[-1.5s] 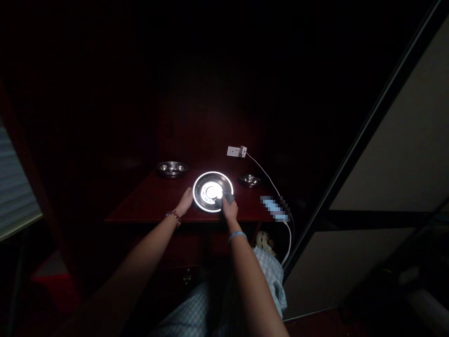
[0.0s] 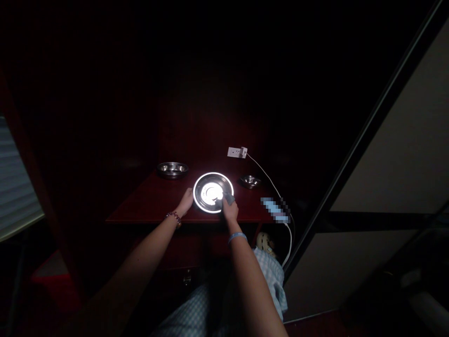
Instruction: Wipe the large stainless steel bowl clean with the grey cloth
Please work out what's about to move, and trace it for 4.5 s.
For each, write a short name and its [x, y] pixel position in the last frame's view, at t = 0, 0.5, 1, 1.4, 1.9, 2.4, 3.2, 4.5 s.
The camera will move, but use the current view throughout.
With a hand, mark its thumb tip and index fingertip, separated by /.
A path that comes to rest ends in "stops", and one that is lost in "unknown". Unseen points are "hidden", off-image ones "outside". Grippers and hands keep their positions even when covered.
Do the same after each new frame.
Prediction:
left hand: [198, 188]/[196, 192] [199, 187]/[198, 192] [192, 181]/[201, 185] [195, 182]/[202, 184] [195, 184]/[199, 186] [196, 184]/[198, 187] [201, 188]/[202, 186] [196, 184]/[203, 187]

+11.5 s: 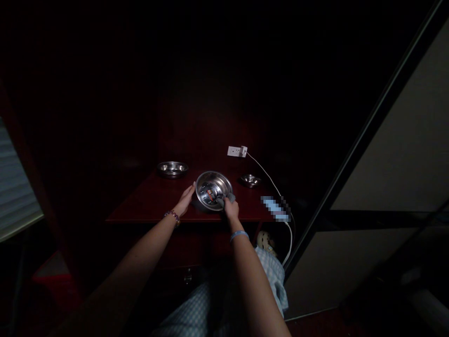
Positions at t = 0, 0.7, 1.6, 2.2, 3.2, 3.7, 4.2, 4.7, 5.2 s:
left hand: [195, 182]/[202, 184] [196, 183]/[202, 184] [200, 187]/[199, 193] [198, 187]/[198, 192] unknown
right hand: [225, 198]/[222, 199] [226, 197]/[223, 198] [230, 198]/[228, 197] [228, 198]/[226, 198] [226, 198]/[226, 197] [226, 198]/[225, 197] [225, 196]/[227, 195] stops

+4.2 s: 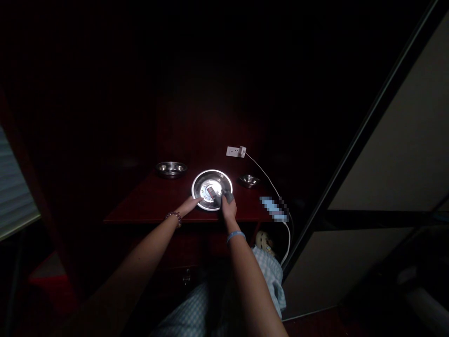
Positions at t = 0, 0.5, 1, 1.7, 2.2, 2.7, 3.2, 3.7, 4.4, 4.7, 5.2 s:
grey cloth: [226, 197] [228, 196] [228, 197] [222, 188] [222, 192] [219, 194] [223, 189] [218, 187] [209, 193] [209, 197] [207, 201]
right hand: [224, 196]/[226, 195] [226, 195]/[228, 194] [226, 196]/[228, 195] [222, 201]/[226, 182] [220, 198]/[229, 184] [218, 199]/[222, 188] [223, 198]/[222, 188] [214, 196]/[219, 186] [206, 202]/[206, 193] [206, 202]/[204, 199] [209, 200]/[209, 204]

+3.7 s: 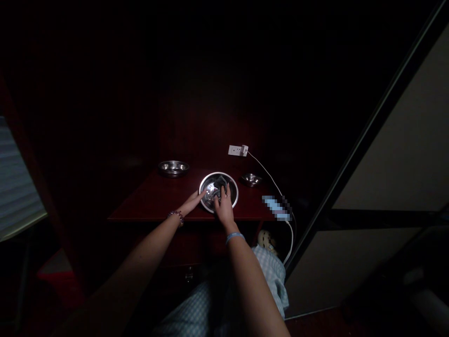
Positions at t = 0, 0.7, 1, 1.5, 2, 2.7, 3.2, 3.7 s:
grey cloth: [220, 186] [211, 192] [211, 195] [209, 199] [208, 200] [206, 199] [207, 201] hidden
right hand: [217, 195]/[221, 185] [208, 201]/[208, 192] [208, 201]/[206, 198] [211, 199]/[211, 203] [211, 200]/[210, 204] [206, 205]/[208, 191] [211, 205]/[207, 195] unknown

